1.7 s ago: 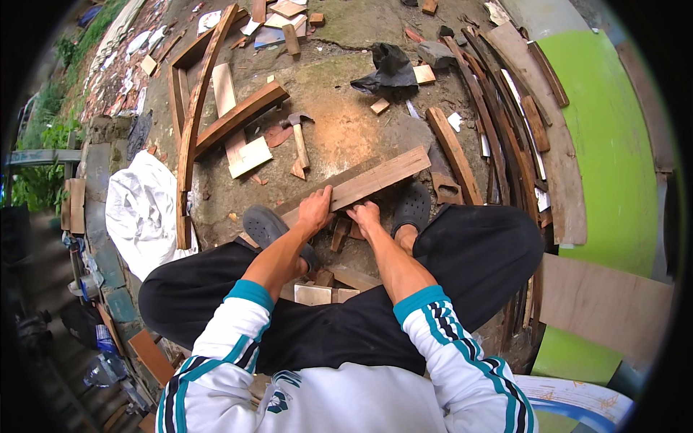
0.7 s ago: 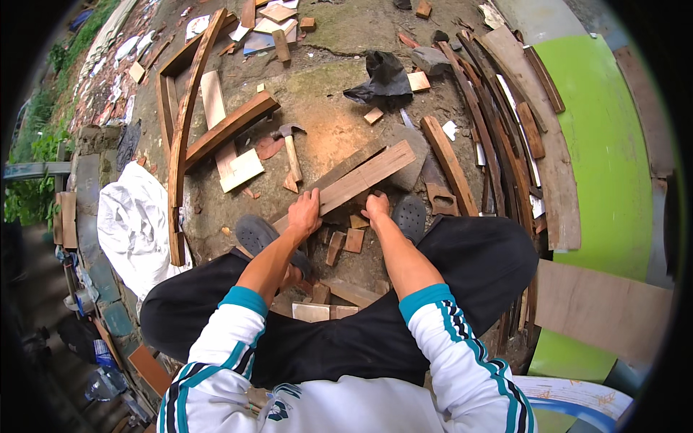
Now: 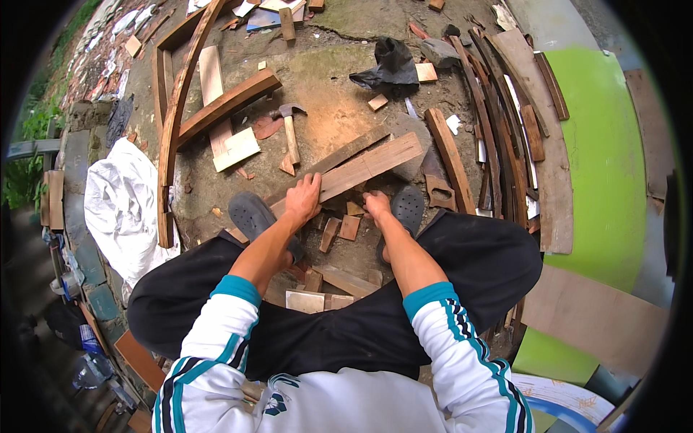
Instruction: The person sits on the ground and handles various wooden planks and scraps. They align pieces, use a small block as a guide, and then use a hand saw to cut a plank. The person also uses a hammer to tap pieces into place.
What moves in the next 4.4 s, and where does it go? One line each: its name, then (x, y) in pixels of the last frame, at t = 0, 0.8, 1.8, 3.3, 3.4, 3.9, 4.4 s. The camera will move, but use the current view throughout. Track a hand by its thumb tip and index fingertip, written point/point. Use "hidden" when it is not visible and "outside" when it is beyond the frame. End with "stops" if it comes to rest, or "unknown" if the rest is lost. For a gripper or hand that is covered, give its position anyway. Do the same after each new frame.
left hand: (316, 206)/(316, 175) (318, 202)/(320, 169) (322, 195)/(318, 168) (320, 197)/(318, 168) (322, 199)/(319, 170) (329, 200)/(321, 166) (330, 207)/(324, 171)
right hand: (365, 193)/(370, 191) (371, 199)/(380, 183) (335, 194)/(351, 182) (354, 187)/(363, 166) (363, 183)/(366, 158) (371, 163)/(364, 140) (377, 177)/(368, 146)

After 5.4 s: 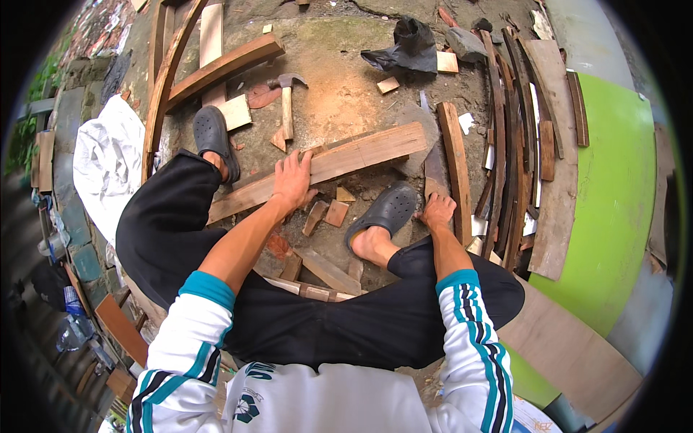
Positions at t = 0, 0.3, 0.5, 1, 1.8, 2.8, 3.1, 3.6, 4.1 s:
light wooden plank: (317, 168) (315, 162) (314, 159) (318, 151) (314, 163) (319, 159) (320, 159) (322, 164) (323, 158)
hand saw with wooden handle: (435, 169) (436, 162) (444, 165) (475, 197) (502, 207) (371, 203) (367, 201) (359, 176) (361, 222)
left hand: (312, 191)/(308, 150) (315, 187)/(306, 144) (313, 181)/(306, 142) (303, 172)/(302, 140) (310, 186)/(305, 149) (335, 158)/(315, 136) (356, 144)/(344, 141) (355, 147)/(344, 146) (356, 141)/(344, 140)
right hand: (417, 213)/(435, 198) (434, 204)/(441, 197) (443, 205)/(450, 197) (480, 239)/(490, 222) (505, 224)/(497, 231) (391, 238)/(399, 230) (382, 245)/(392, 238) (373, 244)/(379, 238) (373, 253)/(379, 252)

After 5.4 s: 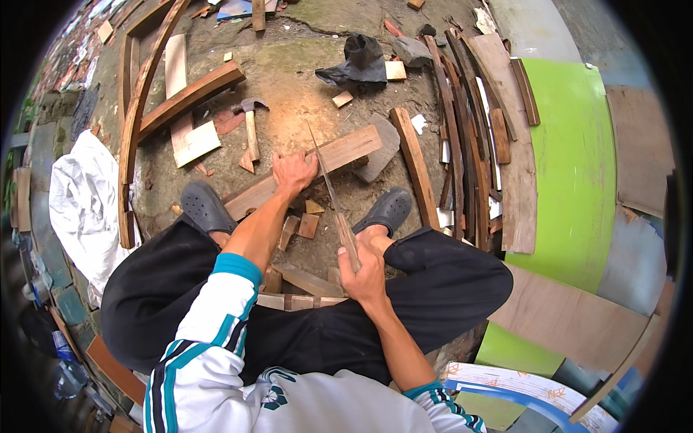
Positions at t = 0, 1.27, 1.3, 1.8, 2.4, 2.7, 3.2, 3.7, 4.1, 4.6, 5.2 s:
hand saw with wooden handle: (332, 198) (338, 209) (336, 207) (333, 189) (331, 197) (327, 168) (330, 191) (335, 209) (328, 183) (323, 166) (325, 174)
right hand: (342, 249)/(348, 254) (358, 261)/(358, 237) (355, 261)/(355, 237) (351, 238)/(350, 221) (345, 244)/(344, 225) (338, 196)/(336, 180) (339, 222)/(337, 204) (349, 248)/(347, 228) (339, 219)/(337, 201) (334, 197)/(332, 182) (339, 212)/(339, 194)

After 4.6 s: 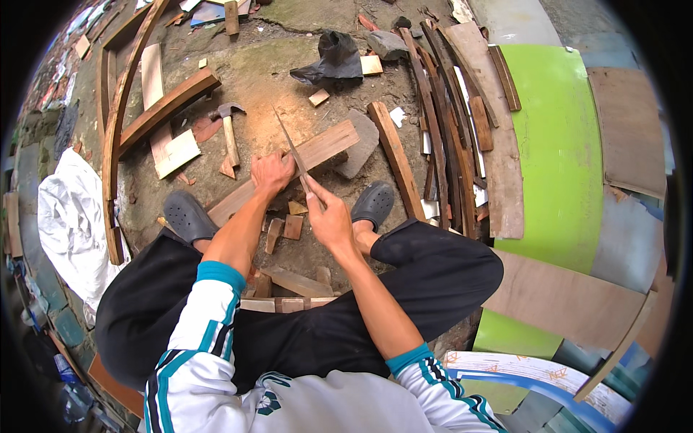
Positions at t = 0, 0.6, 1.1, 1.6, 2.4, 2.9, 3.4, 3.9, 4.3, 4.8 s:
hand saw with wooden handle: (300, 167) (303, 175) (296, 162) (298, 165) (304, 176) (304, 179) (303, 177) (297, 164) (313, 205) (310, 207)
right hand: (313, 198)/(311, 182) (320, 213)/(318, 194) (312, 196)/(311, 178) (311, 198)/(310, 181) (320, 206)/(319, 190) (323, 208)/(323, 192) (318, 207)/(317, 192) (307, 196)/(309, 180) (326, 242)/(323, 220) (327, 243)/(323, 221)

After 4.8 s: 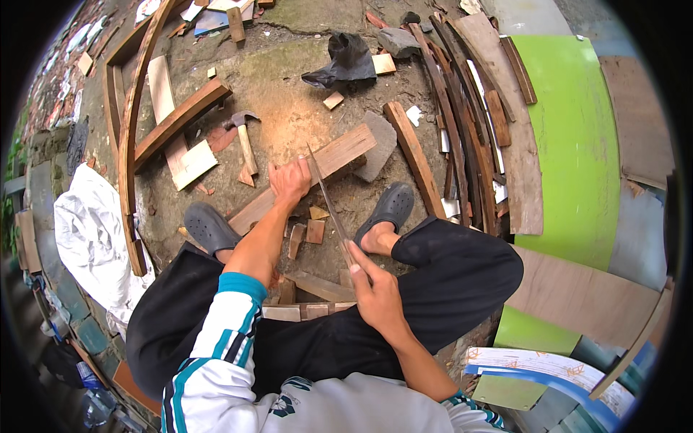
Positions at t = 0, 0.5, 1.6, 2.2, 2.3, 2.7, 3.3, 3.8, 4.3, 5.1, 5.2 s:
hand saw with wooden handle: (335, 218) (337, 209) (325, 168) (317, 172) (323, 179) (325, 180) (316, 167) (319, 180) (335, 218) (324, 197) (317, 172)
right hand: (352, 254)/(348, 231) (355, 243)/(351, 223) (340, 199)/(338, 182) (327, 195)/(330, 179) (333, 220)/(341, 192) (335, 226)/(343, 196) (331, 217)/(331, 184) (331, 231)/(334, 190) (339, 268)/(344, 221) (331, 246)/(336, 198) (322, 224)/(330, 185)

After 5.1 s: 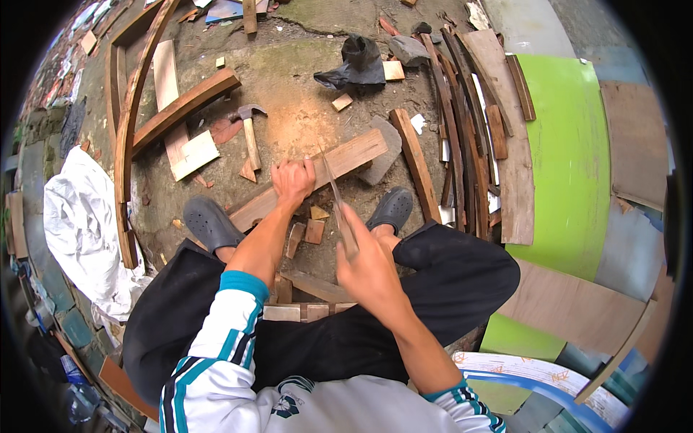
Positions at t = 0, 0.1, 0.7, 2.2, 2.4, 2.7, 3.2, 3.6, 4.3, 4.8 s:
light wooden plank: (291, 183) (294, 182) (292, 185) (285, 178) (280, 174) (281, 174) (291, 187) (289, 186) (295, 185) (295, 181)
hand saw with wooden handle: (337, 198) (329, 172) (335, 196) (327, 171) (326, 167) (325, 169) (332, 179) (329, 177) (337, 204) (338, 202)
left hand: (309, 158)/(301, 172) (310, 162)/(302, 175) (309, 160)/(301, 174) (292, 196)/(281, 159) (289, 197)/(280, 155) (289, 196)/(279, 157) (308, 194)/(290, 168) (312, 165)/(306, 159) (313, 172)/(302, 168) (312, 169)/(301, 167)
right hand: (342, 247)/(348, 200) (332, 225)/(340, 186) (344, 248)/(349, 208) (324, 207)/(332, 177) (324, 204)/(330, 176) (327, 202)/(331, 175) (343, 217)/(344, 193) (341, 207)/(341, 189) (358, 243)/(356, 231) (359, 242)/(358, 231)

